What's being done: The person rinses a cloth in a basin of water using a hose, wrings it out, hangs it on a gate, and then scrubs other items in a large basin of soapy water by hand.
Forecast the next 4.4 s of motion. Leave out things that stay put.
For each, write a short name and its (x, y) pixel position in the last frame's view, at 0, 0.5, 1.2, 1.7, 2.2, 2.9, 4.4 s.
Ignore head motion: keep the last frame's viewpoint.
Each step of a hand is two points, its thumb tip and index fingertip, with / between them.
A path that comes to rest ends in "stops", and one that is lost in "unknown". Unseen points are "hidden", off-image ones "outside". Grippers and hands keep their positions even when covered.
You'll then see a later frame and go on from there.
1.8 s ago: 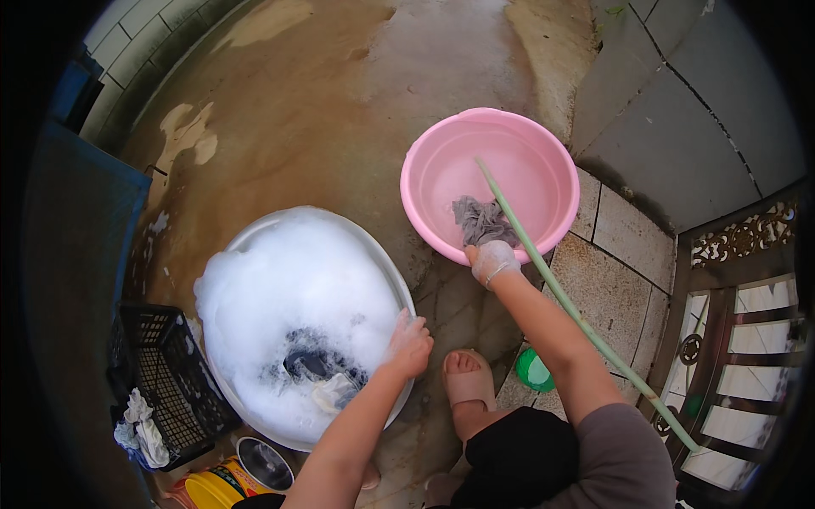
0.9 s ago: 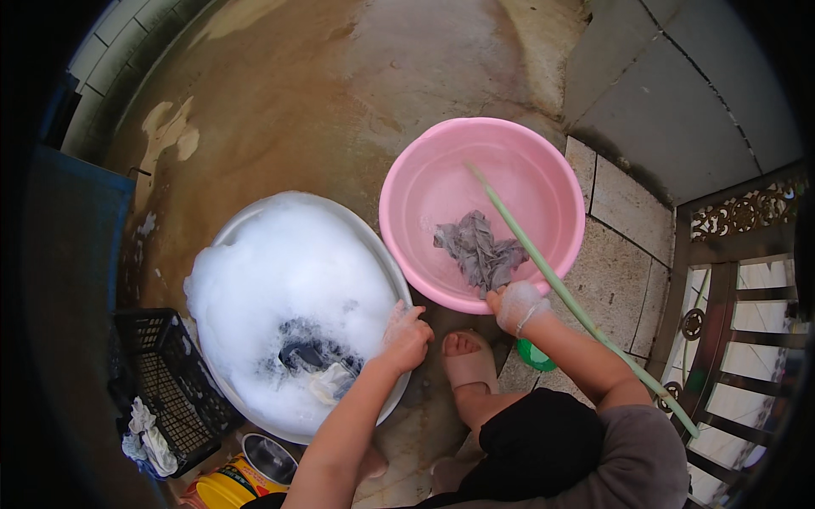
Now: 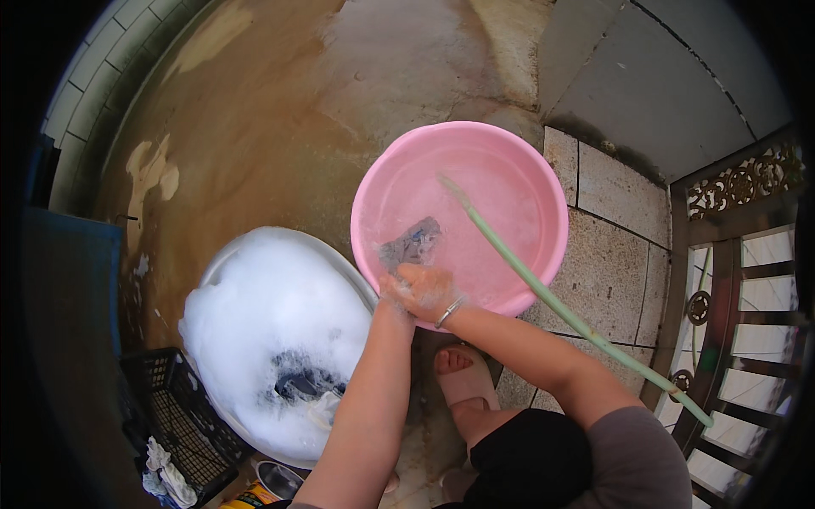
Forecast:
grey cloth: (411, 247) (410, 253) (391, 253) (416, 270) (416, 271) (437, 262) (441, 259)
left hand: (407, 254)/(422, 251) (405, 253)/(410, 255) (384, 242)/(404, 242) (410, 268)/(406, 255) (415, 251)/(428, 249) (404, 250)/(427, 253) (408, 245)/(416, 247)
right hand: (395, 280)/(409, 273) (433, 252)/(436, 246) (404, 260)/(412, 268) (435, 272)/(433, 262) (409, 245)/(418, 253) (374, 274)/(386, 275) (445, 248)/(449, 245)

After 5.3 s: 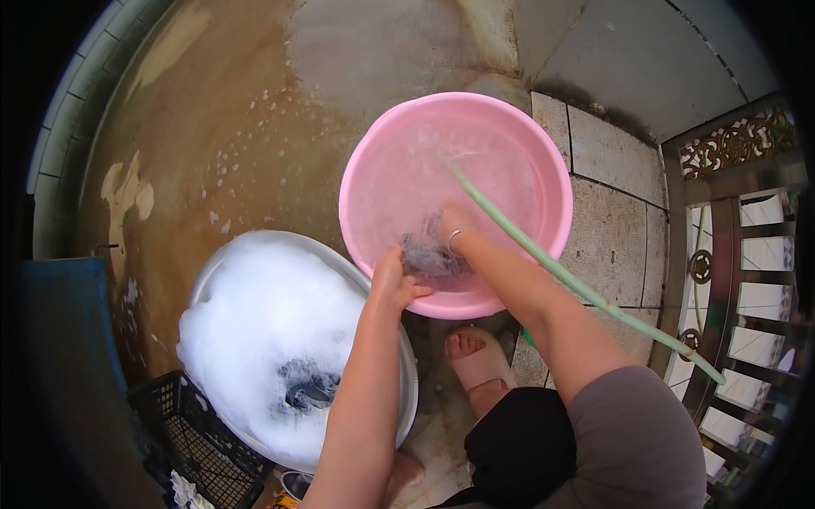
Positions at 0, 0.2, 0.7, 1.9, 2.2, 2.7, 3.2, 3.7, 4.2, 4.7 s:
grey cloth: (428, 255) (384, 252) (394, 245) (414, 255) (425, 265) (394, 264) (414, 258) (399, 246) (416, 260) (397, 238)
left hand: (402, 244)/(416, 246) (392, 244)/(407, 240) (394, 238)/(397, 237) (387, 229)/(404, 229) (405, 235)/(418, 233) (345, 218)/(362, 208) (376, 225)/(401, 222) (398, 231)/(412, 226) (397, 235)/(405, 236) (390, 228)/(405, 211)
right hand: (435, 220)/(442, 217) (384, 250)/(394, 237) (403, 248)/(414, 252) (410, 230)/(420, 233) (412, 218)/(421, 226) (397, 259)/(390, 268) (426, 237)/(433, 223) (383, 270)/(399, 268) (431, 275)/(426, 249) (394, 257)/(397, 228)

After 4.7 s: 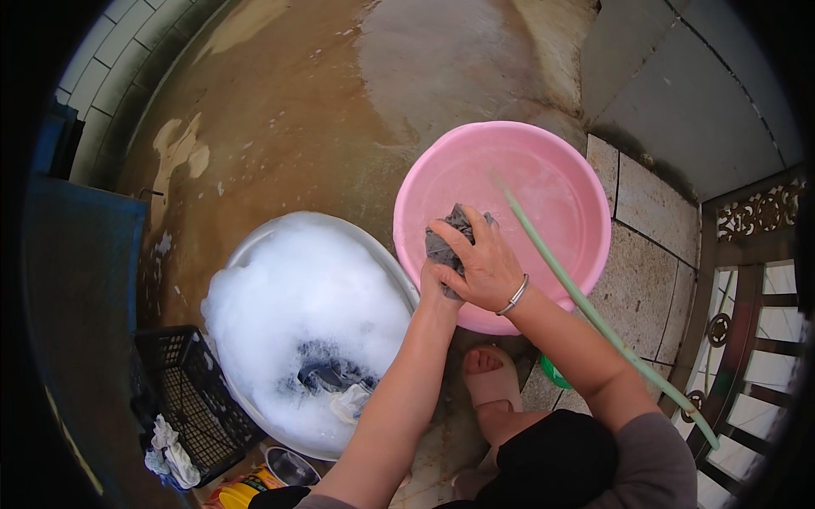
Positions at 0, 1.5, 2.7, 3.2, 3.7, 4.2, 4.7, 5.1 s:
grey cloth: (450, 246) (462, 262) (494, 288) (455, 264) (485, 284) (485, 288) (486, 284) (490, 284)
small green plastic container: (554, 370) (554, 370) (554, 370) (554, 370) (554, 370) (567, 361) (643, 306) (651, 306)
left hand: (443, 236)/(460, 224) (440, 236)/(459, 237) (482, 286)/(481, 269) (440, 248)/(456, 243) (476, 273)/(466, 268) (485, 284)/(481, 273) (486, 286)/(485, 272) (483, 277)/(481, 264)
right hand: (445, 261)/(453, 236) (442, 287)/(450, 268) (497, 253)/(501, 256) (450, 237)/(450, 245) (538, 238)/(541, 225) (583, 357)/(579, 348) (658, 313)/(654, 318) (681, 298)/(683, 298)

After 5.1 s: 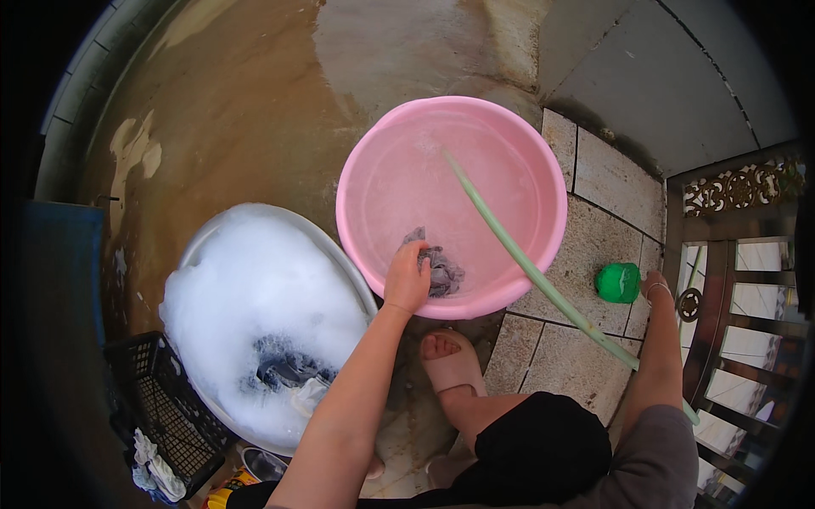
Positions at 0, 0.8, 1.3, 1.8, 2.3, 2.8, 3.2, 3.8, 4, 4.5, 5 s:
pink plastic basin: (451, 206) (451, 206) (451, 206) (451, 206) (451, 206) (444, 203) (428, 177) (418, 172) (427, 176) (424, 172) (424, 168)
grey cloth: (436, 267) (419, 237) (395, 245) (426, 263) (449, 264) (454, 270) (446, 229) (395, 236) (379, 238) (374, 227) (369, 216)
light green hose: (553, 294) (553, 294) (553, 294) (553, 294) (529, 275) (563, 268) (580, 214) (572, 171) (549, 200) (542, 198) (565, 193)
left hand: (427, 260)/(424, 247) (390, 240)/(388, 233) (390, 229)/(409, 227) (387, 228)/(409, 234) (433, 263)/(429, 256) (461, 304)/(467, 294) (427, 264)/(445, 244) (412, 237)/(427, 214) (444, 259)/(452, 238) (435, 242)/(445, 220) (440, 239)/(448, 216)
right hand: (642, 271)/(644, 272) (437, 228)/(440, 214) (379, 256)/(392, 259) (424, 255)/(434, 238) (496, 250)/(515, 213) (525, 247)/(543, 236) (541, 187)/(546, 172) (554, 170)/(555, 161) (537, 194)/(536, 182) (528, 193)/(533, 181) (548, 188)/(552, 175)

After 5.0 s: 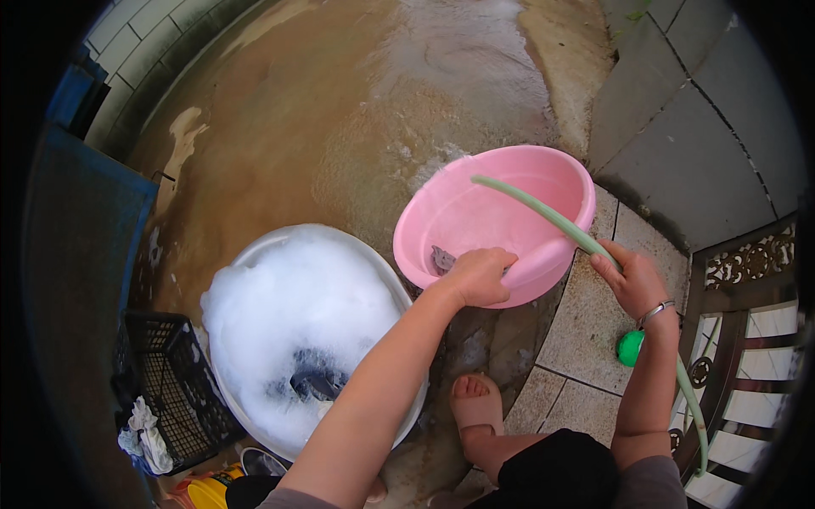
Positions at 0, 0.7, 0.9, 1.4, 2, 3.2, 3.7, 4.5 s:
pink plastic basin: (494, 227) (485, 218) (493, 211) (512, 228) (522, 213) (499, 279) stops
grey cloth: (443, 260) (471, 233) (469, 211) (447, 187) (512, 220) (472, 306) (488, 309) (472, 316)
light green hose: (611, 263) (620, 250) (635, 237) (648, 230) (651, 238) (568, 377) (566, 389) (565, 388)
left hand: (500, 290)/(509, 271) (477, 263)/(491, 242) (481, 241)/(495, 220) (470, 219)/(480, 198) (520, 251)/(527, 228) (459, 284)/(464, 283) (481, 288)/(485, 292) (473, 304)/(469, 298)
right hand: (596, 258)/(600, 247) (607, 252)/(610, 240) (625, 239)/(627, 228) (650, 237)/(644, 225) (654, 252)/(650, 238) (622, 440)/(625, 420) (622, 455)/(625, 433) (622, 460)/(623, 437)

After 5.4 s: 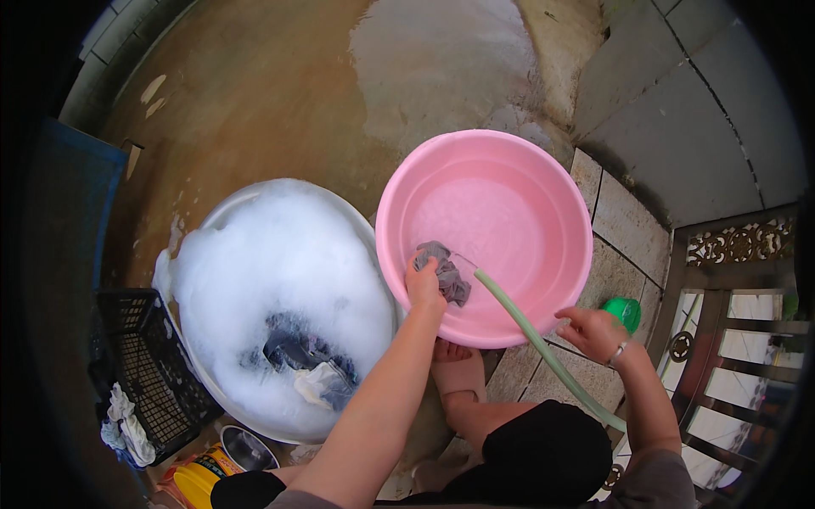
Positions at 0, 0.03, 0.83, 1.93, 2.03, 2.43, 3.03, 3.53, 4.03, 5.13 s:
grey cloth: (444, 271) (443, 268) (444, 242) (435, 226) (443, 220) (440, 233) (450, 236) (455, 219) (461, 265) (452, 258)
light green hose: (545, 352) (545, 352) (545, 352) (545, 352) (545, 352) (545, 352) (545, 352) (545, 352) (545, 352) (527, 332)
left hand: (433, 254)/(426, 248) (433, 251)/(427, 245) (432, 213)/(446, 213) (425, 214)/(431, 213) (425, 223)/(424, 231) (418, 223)/(430, 236) (427, 213)/(449, 216) (437, 202)/(454, 209) (443, 239)/(448, 240) (443, 231)/(451, 235)
right hand: (558, 332)/(558, 318) (552, 315)/(551, 304) (434, 201)/(440, 214) (438, 191)/(439, 202) (456, 195)/(458, 195) (434, 230)/(440, 240) (446, 197)/(452, 203) (442, 203)/(451, 208) (455, 261)/(462, 256) (484, 281)/(497, 288)

